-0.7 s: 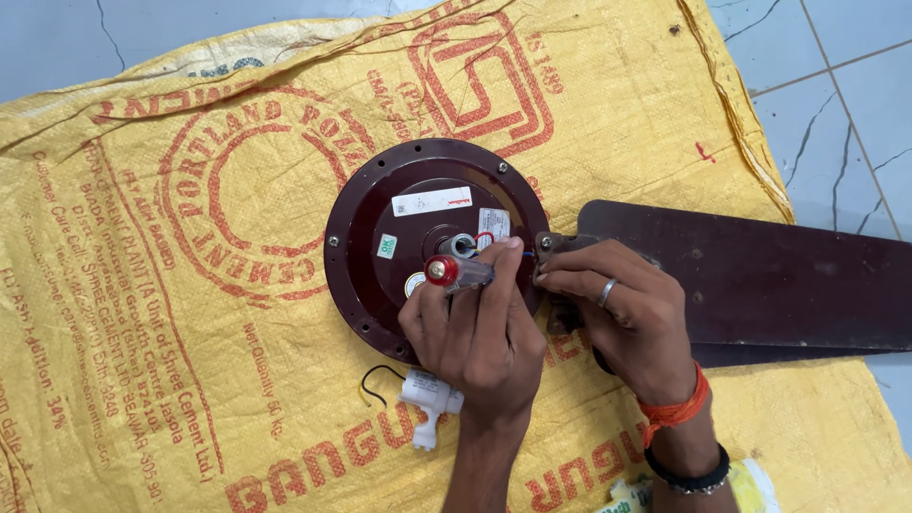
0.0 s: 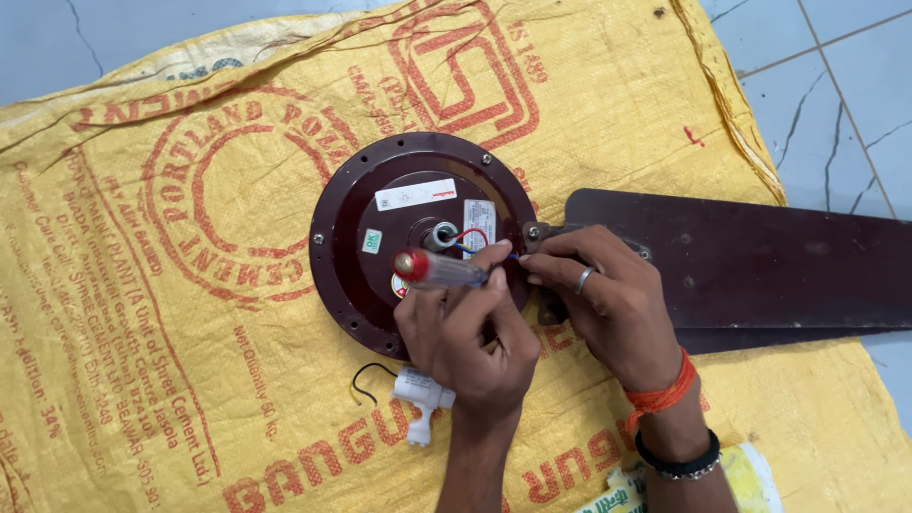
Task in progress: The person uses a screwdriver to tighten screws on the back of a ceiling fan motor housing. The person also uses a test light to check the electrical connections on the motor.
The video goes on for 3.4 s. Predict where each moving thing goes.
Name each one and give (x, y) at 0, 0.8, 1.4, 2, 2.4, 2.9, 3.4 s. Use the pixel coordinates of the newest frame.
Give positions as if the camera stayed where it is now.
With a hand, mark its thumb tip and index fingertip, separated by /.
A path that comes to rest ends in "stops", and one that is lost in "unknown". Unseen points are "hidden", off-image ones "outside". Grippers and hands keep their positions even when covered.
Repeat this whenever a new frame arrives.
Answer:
clear tester screwdriver with red cap: (456, 272) (479, 286) (498, 261) (505, 256) (515, 248) (518, 246) (543, 253)
left hand: (494, 277)/(498, 280) (476, 281)/(466, 256) (479, 266)/(472, 239) (485, 262)/(476, 238) (491, 261)/(482, 238) (493, 261)/(480, 239) (498, 265)/(497, 240)
right hand: (543, 278)/(528, 253) (545, 275)/(534, 257) (546, 281)/(537, 258) (542, 281)/(543, 258) (534, 277)/(540, 255) (523, 273)/(537, 257) (539, 269)/(544, 242)

